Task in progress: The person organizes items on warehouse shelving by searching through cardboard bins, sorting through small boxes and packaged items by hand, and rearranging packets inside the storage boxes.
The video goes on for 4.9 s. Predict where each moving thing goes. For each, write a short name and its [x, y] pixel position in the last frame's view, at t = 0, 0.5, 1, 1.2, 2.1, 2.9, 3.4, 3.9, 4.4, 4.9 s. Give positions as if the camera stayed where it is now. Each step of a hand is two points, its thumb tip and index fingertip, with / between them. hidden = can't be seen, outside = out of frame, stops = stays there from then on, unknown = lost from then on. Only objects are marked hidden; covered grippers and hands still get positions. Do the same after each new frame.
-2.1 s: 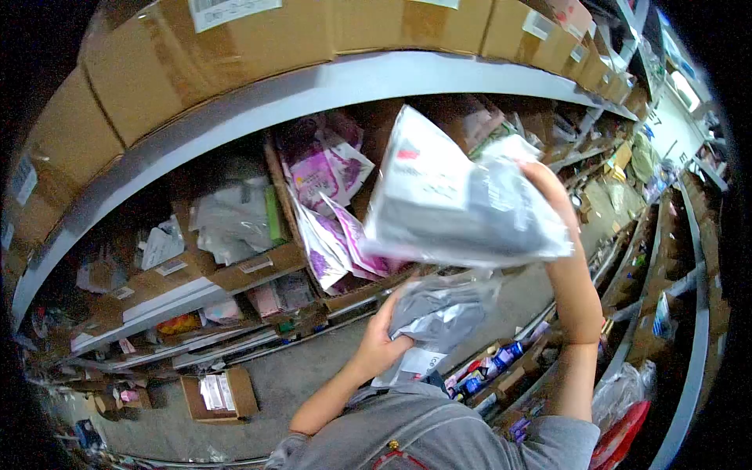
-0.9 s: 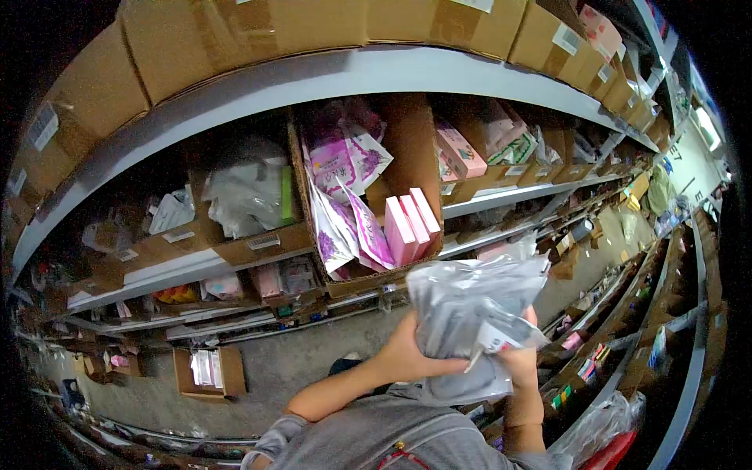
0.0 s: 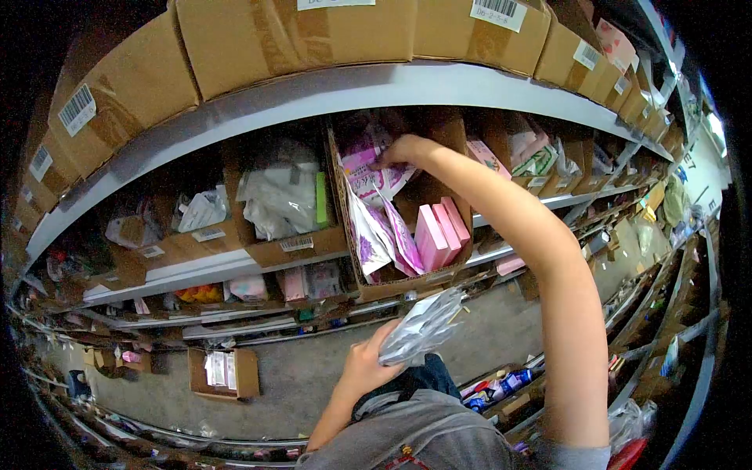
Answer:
stack of bagged grey ice sleeves: [423, 327] [432, 322] [447, 327] [447, 331] [512, 230] [398, 159] [392, 164] [400, 147] stops
cardboard bin with pink boxes and purple packets: [402, 206] [402, 206] [402, 206] [402, 206] [402, 206] [402, 206] [402, 206] [402, 206] [400, 191] [387, 173]
bunch of purple and white packets: [376, 162] [372, 156] [368, 155] [359, 165] [398, 149] hidden hidden hidden hidden hidden
left hand: [405, 360]/[398, 320] [409, 354]/[410, 311] [418, 361]/[428, 315] [419, 362]/[429, 318] [450, 271]/[475, 188] [362, 169]/[358, 133] [396, 253]/[390, 240] [369, 282]/[347, 243] [366, 263]/[321, 231] [357, 227]/[317, 198]
right hand: [369, 175]/[384, 162] [372, 150]/[377, 139] [365, 152]/[371, 142] [354, 154]/[361, 144] [537, 240]/[530, 190] [434, 158]/[425, 148] [399, 169]/[401, 144] [451, 289]/[505, 222] [427, 258]/[474, 219] [410, 216]/[451, 184]

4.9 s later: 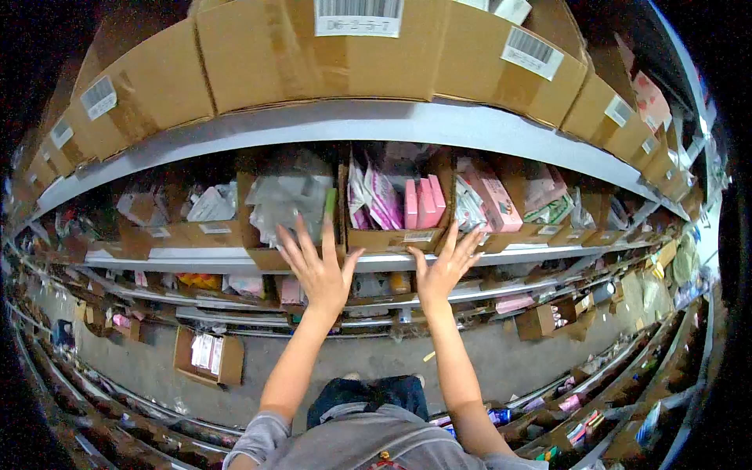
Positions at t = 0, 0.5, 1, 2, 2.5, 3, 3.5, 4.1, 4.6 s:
stack of bagged grey ice sleeves: [399, 157] [399, 157] hidden hidden [408, 170] [381, 192] [317, 305] [258, 216] [239, 232]
left hand: [358, 251]/[323, 217] [295, 273]/[270, 249] [283, 266]/[261, 247] [269, 271]/[259, 248] [272, 268]/[262, 249] [270, 267]/[260, 248] [267, 267]/[258, 249] [264, 270]/[254, 247] [254, 189]/[252, 174]
right hand: [414, 247]/[459, 223] [377, 295]/[379, 280] [313, 270]/[310, 249] [416, 152]/[419, 133] [422, 148]/[424, 130] [426, 215]/[430, 193] [381, 308]/[397, 281] [326, 229]/[310, 216] [307, 238]/[312, 224]

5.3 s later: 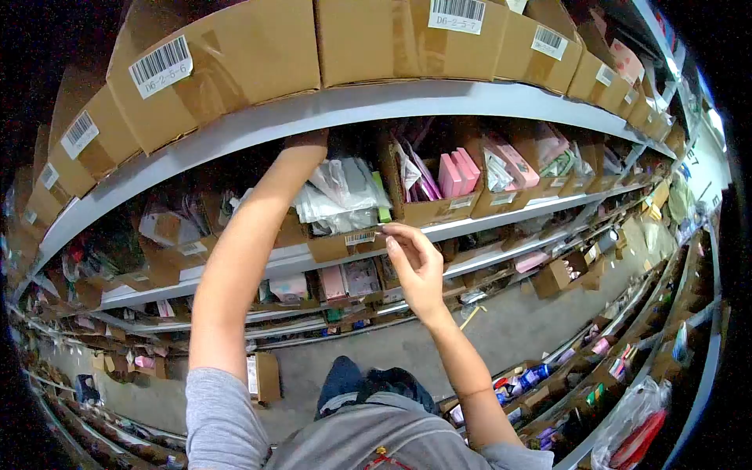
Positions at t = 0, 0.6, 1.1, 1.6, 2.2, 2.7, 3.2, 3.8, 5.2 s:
stack of bagged grey ice sleeves: [338, 182] [332, 168] [365, 182] stops
small green and white box: [381, 195] [381, 195] [381, 195] [384, 200] [365, 180] [392, 238] [398, 290] [452, 173] [451, 178]
left hand: [328, 100]/[327, 86] [348, 229]/[350, 210] [355, 187]/[366, 180] [370, 202]/[369, 187] [358, 175]/[346, 176] [377, 226]/[376, 217] [388, 276]/[391, 263] [410, 190]/[429, 171] [427, 201]/[412, 184]
right hand: [395, 243]/[391, 232] [407, 225]/[407, 215] [371, 226]/[383, 221] [440, 255]/[442, 248] [437, 264]/[440, 259] [444, 245]/[425, 234] [431, 297]/[426, 262] [459, 154]/[457, 139] [452, 163]/[450, 151]

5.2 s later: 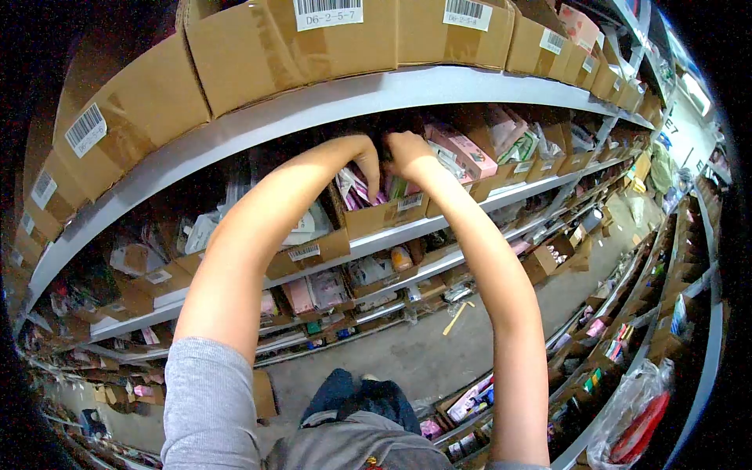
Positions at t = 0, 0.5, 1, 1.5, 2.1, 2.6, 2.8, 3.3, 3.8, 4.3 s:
cardboard bin with grey and white packets: [294, 217] [294, 217] [294, 217] [294, 217] [294, 217] [294, 217] [291, 216] [291, 258] [300, 306] [306, 307]
left hand: [371, 206]/[359, 190] [359, 205]/[355, 182] [350, 125]/[330, 92] [281, 124]/[262, 104] [283, 121]/[268, 115] [278, 131]/[265, 125] [275, 135]/[264, 129] [272, 172]/[263, 163] [278, 194]/[271, 179] [292, 217]/[272, 168]
right hand: [394, 163]/[392, 151] [390, 164]/[391, 159] [422, 137]/[423, 137] [423, 200]/[418, 202] [426, 231]/[418, 234] [329, 271]/[325, 235] [318, 254]/[333, 245] [345, 342]/[359, 333] [365, 398]/[374, 388] [368, 399]/[375, 390]

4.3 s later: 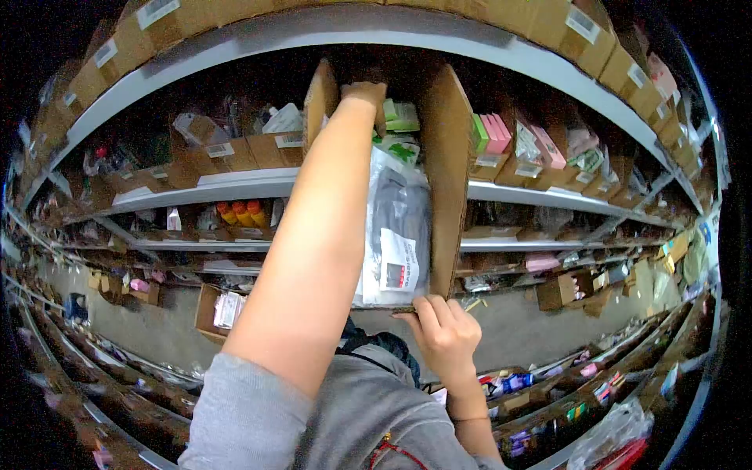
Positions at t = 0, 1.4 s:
left hand: [381, 133]/[373, 88] [378, 92]/[391, 79]

